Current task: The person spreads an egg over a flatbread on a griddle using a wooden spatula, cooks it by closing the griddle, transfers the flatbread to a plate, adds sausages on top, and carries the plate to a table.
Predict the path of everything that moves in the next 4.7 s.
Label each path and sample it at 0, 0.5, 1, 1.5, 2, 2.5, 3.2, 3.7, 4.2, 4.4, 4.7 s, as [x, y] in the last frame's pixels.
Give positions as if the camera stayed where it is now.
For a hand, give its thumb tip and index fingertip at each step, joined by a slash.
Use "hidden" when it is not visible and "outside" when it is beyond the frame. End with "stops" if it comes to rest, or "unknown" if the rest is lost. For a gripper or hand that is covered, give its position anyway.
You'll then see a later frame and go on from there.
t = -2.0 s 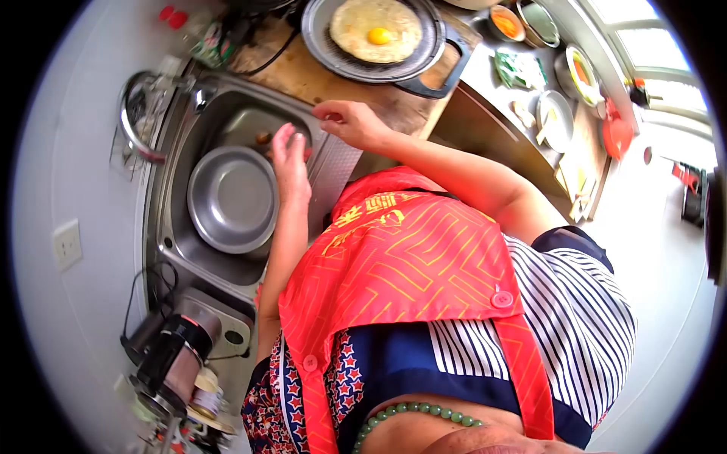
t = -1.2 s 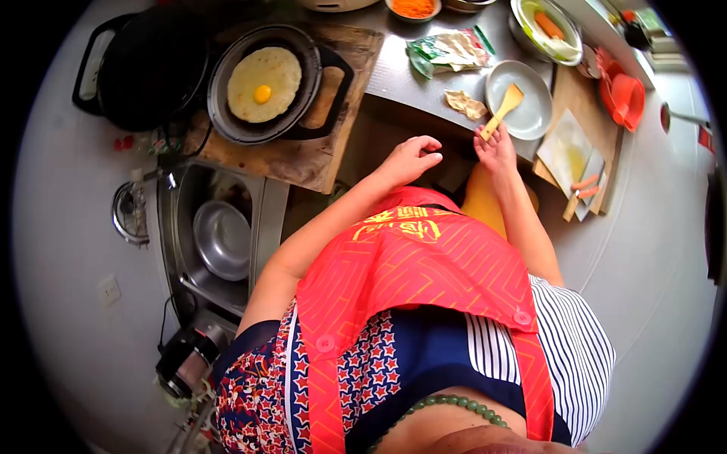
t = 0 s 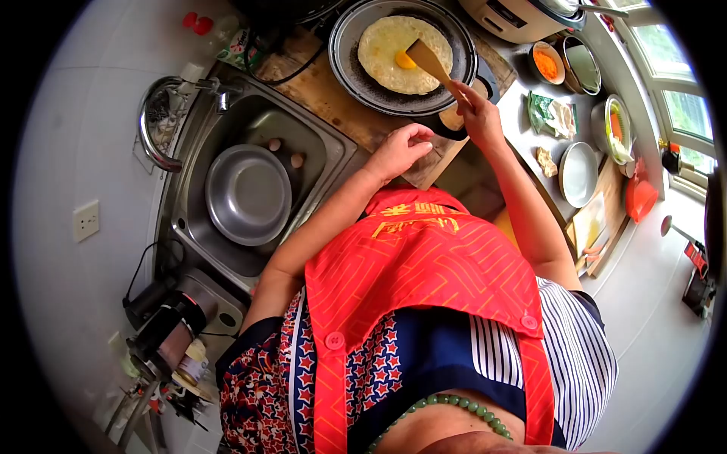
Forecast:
wooden spatula: [435, 69] [442, 64] [440, 63] [439, 60] [446, 70] [449, 75] [434, 78] [430, 93] [458, 68] [450, 55] [445, 69]
left hand: [430, 146]/[432, 135] [452, 146]/[452, 136] [457, 147]/[456, 137] [453, 150]/[452, 138] [454, 150]/[455, 140] [456, 154]/[456, 143] [456, 157]/[455, 147] [457, 158]/[457, 148] [462, 161]/[463, 150] [460, 159]/[461, 149] [458, 156]/[458, 145]
right hand: [459, 102]/[453, 85] [468, 87]/[458, 71] [467, 85]/[458, 69] [463, 84]/[454, 69] [471, 96]/[463, 82] [476, 98]/[465, 82] [458, 99]/[447, 87] [456, 115]/[446, 102] [479, 93]/[472, 79] [472, 81]/[465, 68] [469, 91]/[461, 77]

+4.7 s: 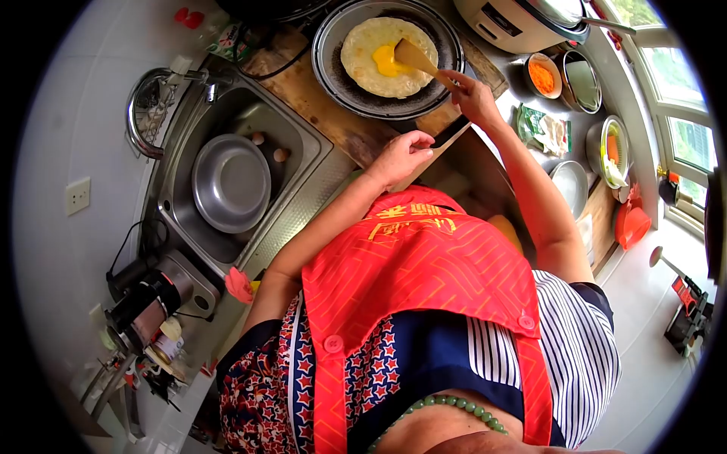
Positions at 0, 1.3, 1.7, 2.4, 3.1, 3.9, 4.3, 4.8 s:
wooden spatula: [425, 64] [417, 59] [416, 70] [378, 67] [412, 87] [414, 104] [411, 111] [411, 127]
left hand: [429, 154]/[432, 143] [412, 154]/[415, 142] [408, 155]/[411, 144] [395, 159]/[397, 148] [402, 157]/[405, 147] [409, 158]/[412, 149] [404, 168]/[409, 159] [401, 179]/[408, 171]
right hand: [450, 88]/[443, 74] [445, 83]/[438, 68] [435, 99]/[431, 83] [395, 86]/[394, 75] [440, 121]/[432, 100] [444, 135]/[437, 119] [431, 142]/[426, 129] [424, 155]/[420, 142]

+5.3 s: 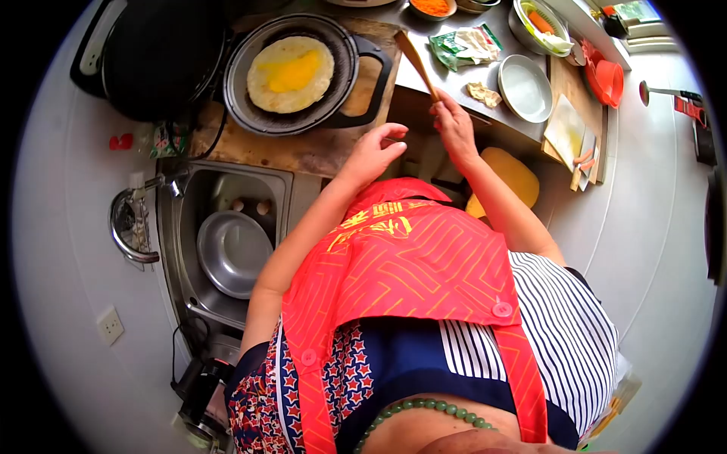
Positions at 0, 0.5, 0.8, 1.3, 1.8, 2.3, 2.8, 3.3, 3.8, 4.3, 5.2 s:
wooden spatula: [418, 67] [484, 53] [475, 48] hidden hidden hidden hidden hidden hidden hidden [389, 44]
round flatbread: [291, 75] [291, 75] [291, 75] [291, 75] [234, 87] [234, 89] [228, 91] [207, 86] [202, 84] [175, 75] [225, 100]
left hand: [403, 146]/[404, 133] [453, 117]/[451, 108] [387, 117]/[388, 107] [210, 106]/[209, 105] [202, 85]/[205, 86] [202, 89]/[205, 88] [198, 89]/[199, 90] [186, 82]/[182, 87] [178, 84]/[175, 86] [153, 82]/[150, 82] [226, 115]/[219, 107]
right hand: [437, 104]/[433, 88] [501, 79]/[503, 67] [477, 66]/[481, 56] [268, 37]/[267, 35] [238, 42]/[241, 44] [235, 52]/[238, 51] [230, 57]/[227, 55] [213, 50]/[209, 50] [211, 48]/[209, 47] [195, 35]/[189, 32] [245, 98]/[234, 98]

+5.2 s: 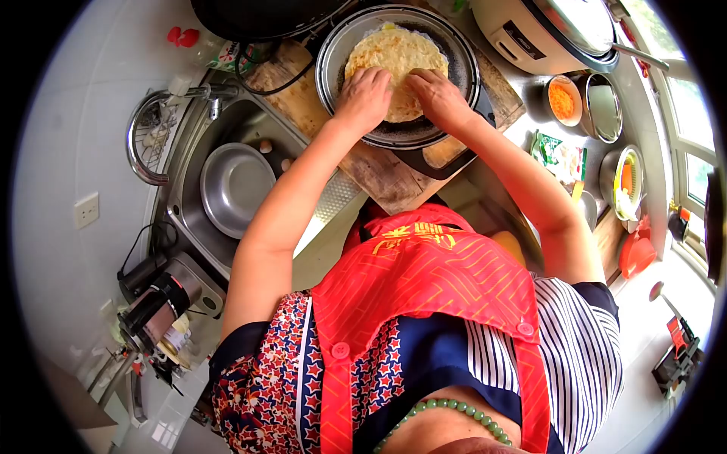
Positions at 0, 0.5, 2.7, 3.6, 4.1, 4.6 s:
wooden spatula: [577, 193] [577, 193] hidden [578, 201] [457, 166] [393, 138]
left hand: [388, 90]/[387, 75] [382, 78]/[380, 65] outside [543, 245]/[560, 233] [445, 224]/[454, 206] [349, 120]/[355, 110]
right hand: [420, 92]/[409, 82] [425, 77]/[411, 65] outside [568, 220]/[575, 213] [485, 198]/[479, 176] [428, 169]/[422, 148]

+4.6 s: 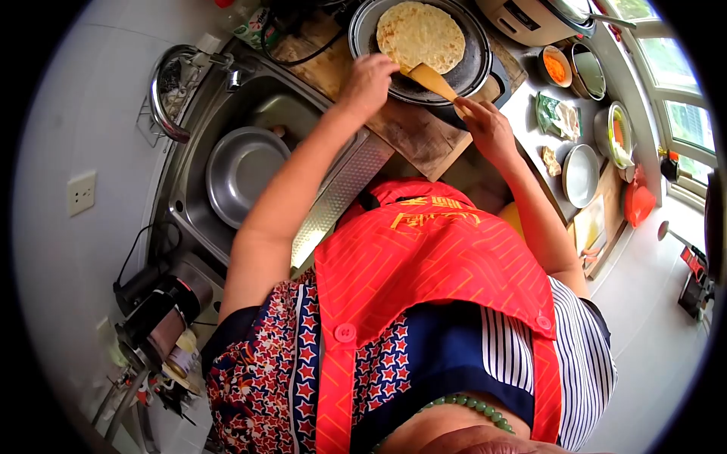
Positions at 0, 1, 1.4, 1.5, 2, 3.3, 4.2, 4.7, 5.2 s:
wooden spatula: [440, 87] [441, 102] [434, 95] [434, 94] [431, 83] [443, 98] [438, 72] [425, 46] [452, 34]
left hand: [391, 78]/[396, 70] [403, 56]/[407, 59] [397, 55]/[404, 54] [399, 51]/[402, 52] [397, 47]/[399, 46] [391, 54]/[405, 56] [400, 59]/[402, 46] [409, 81]/[412, 69] [409, 85]/[413, 75]
right hand: [467, 118]/[460, 101] [472, 127]/[465, 111] [466, 118]/[458, 103] [467, 117]/[458, 102] [462, 109]/[453, 94] [474, 123]/[466, 107] [467, 97]/[458, 83] [453, 70]/[444, 57] [483, 63]/[477, 45]

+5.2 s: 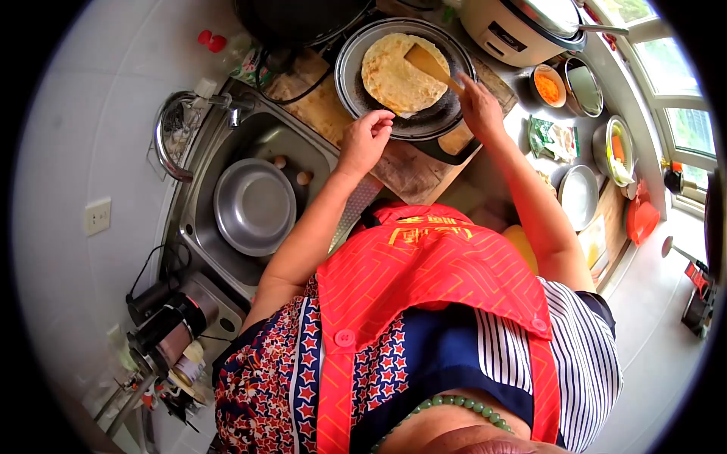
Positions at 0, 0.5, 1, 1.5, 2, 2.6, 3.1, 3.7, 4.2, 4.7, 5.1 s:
wooden spatula: [433, 68] [424, 70] [438, 66] [443, 78] [433, 95] [419, 65] [426, 67] outside outside [514, 51] [479, 91]
black hinged griddle lid: [301, 19] [301, 19] [301, 19] [301, 19] [301, 19] [301, 19] [301, 19] outside outside [421, 62] [408, 70]
left hand: [388, 127]/[392, 117] [400, 131]/[404, 121] [405, 135]/[410, 124] [406, 140]/[410, 129] [411, 141]/[415, 130] [404, 145]/[408, 134] [381, 140]/[385, 128] unknown
right hand: [464, 96]/[458, 78] [452, 102]/[440, 82] [461, 99]/[451, 81] [466, 121]/[456, 97] [460, 139]/[449, 113] [439, 94]/[435, 79] [451, 99]/[442, 81] outside outside [516, 103]/[514, 93] [488, 129]/[485, 121]

